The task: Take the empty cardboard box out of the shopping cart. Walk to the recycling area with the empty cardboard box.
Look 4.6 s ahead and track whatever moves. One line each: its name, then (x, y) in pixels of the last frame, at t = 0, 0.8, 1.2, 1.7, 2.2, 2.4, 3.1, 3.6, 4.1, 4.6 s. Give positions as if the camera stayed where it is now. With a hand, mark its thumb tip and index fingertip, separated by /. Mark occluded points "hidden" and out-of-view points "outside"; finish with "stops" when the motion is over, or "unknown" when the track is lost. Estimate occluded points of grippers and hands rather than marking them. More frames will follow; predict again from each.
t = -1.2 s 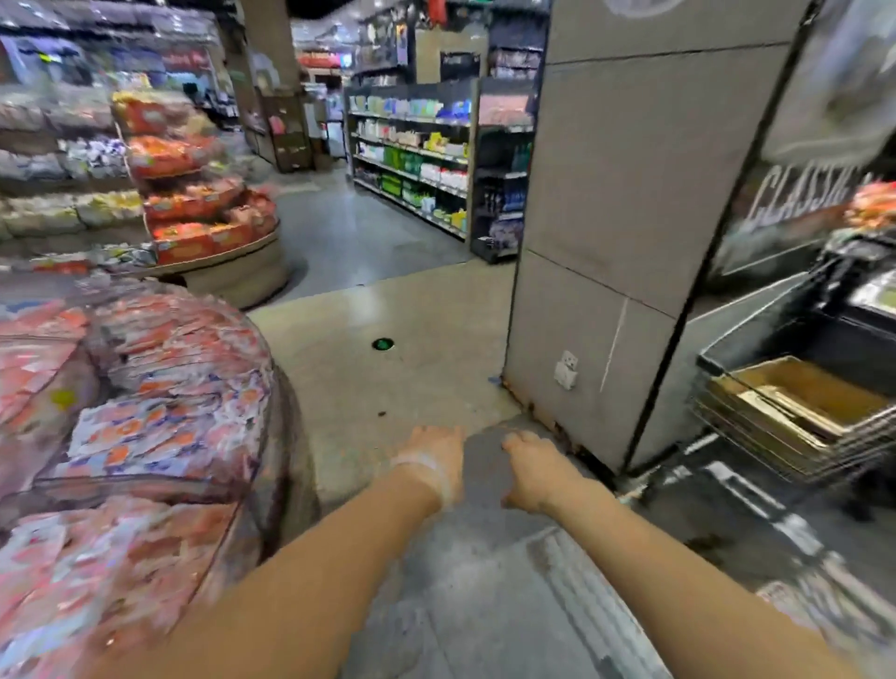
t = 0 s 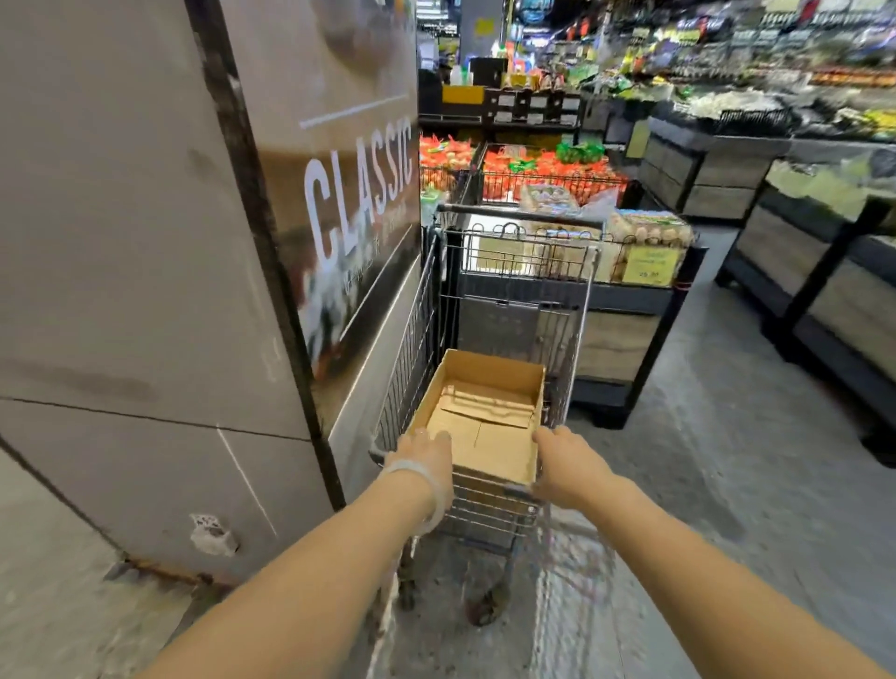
empty brown cardboard box: (479, 417) (479, 417) (476, 415) (477, 398) (506, 301) (537, 279) outside outside hidden hidden
left hand: (439, 499)/(439, 448) (454, 380)/(440, 369) (443, 396)/(430, 380) (423, 380)/(427, 357) (452, 279)/(455, 259) (471, 254)/(484, 225) (769, 336)/(822, 283) outside unknown
right hand: (528, 488)/(535, 447) (514, 394)/(521, 385) (515, 415)/(544, 408) (536, 401)/(542, 378) (572, 302)/(581, 279) (616, 290)/(633, 260) outside unknown

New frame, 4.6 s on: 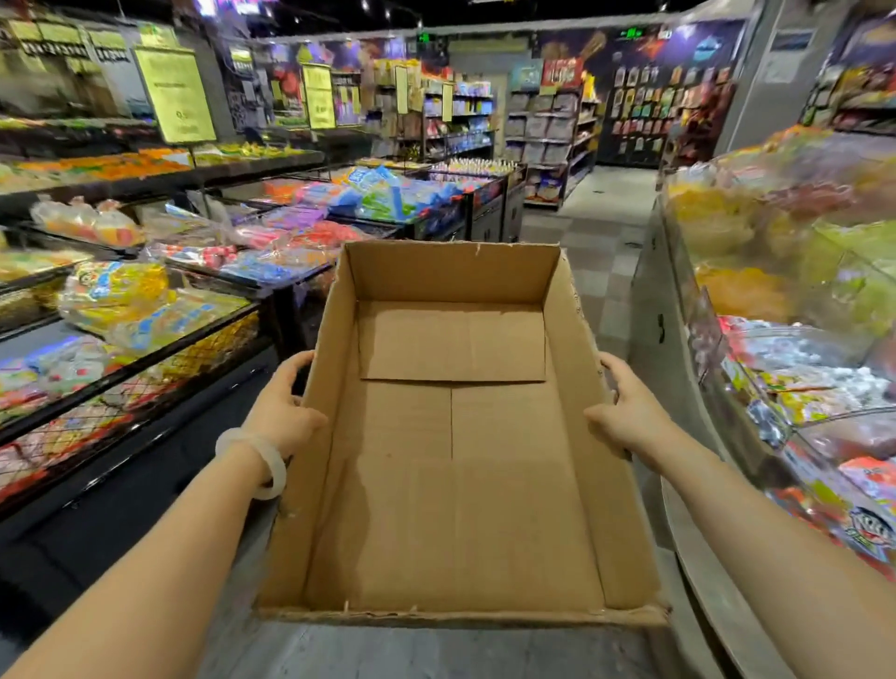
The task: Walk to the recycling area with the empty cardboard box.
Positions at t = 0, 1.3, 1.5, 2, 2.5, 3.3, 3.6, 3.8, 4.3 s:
empty brown cardboard box: (455, 434) (555, 223) (565, 217) (591, 199) (595, 186) (610, 179) (615, 177) (617, 178) (630, 185)
left hand: (326, 415)/(319, 347) (515, 209)/(518, 193) (529, 207)/(531, 191) (561, 190)/(563, 178) (568, 180)/(568, 171) (589, 172)/(591, 166) (596, 171)/(597, 167) (601, 172)/(602, 169) (613, 180)/(616, 178)
right hand: (592, 410)/(585, 352) (605, 221)/(612, 207) (610, 216)/(617, 204) (629, 198)/(635, 187) (625, 182)/(628, 174) (635, 179)/(638, 174) (638, 177)/(640, 173) (638, 178)/(641, 177) (649, 186)/(655, 185)

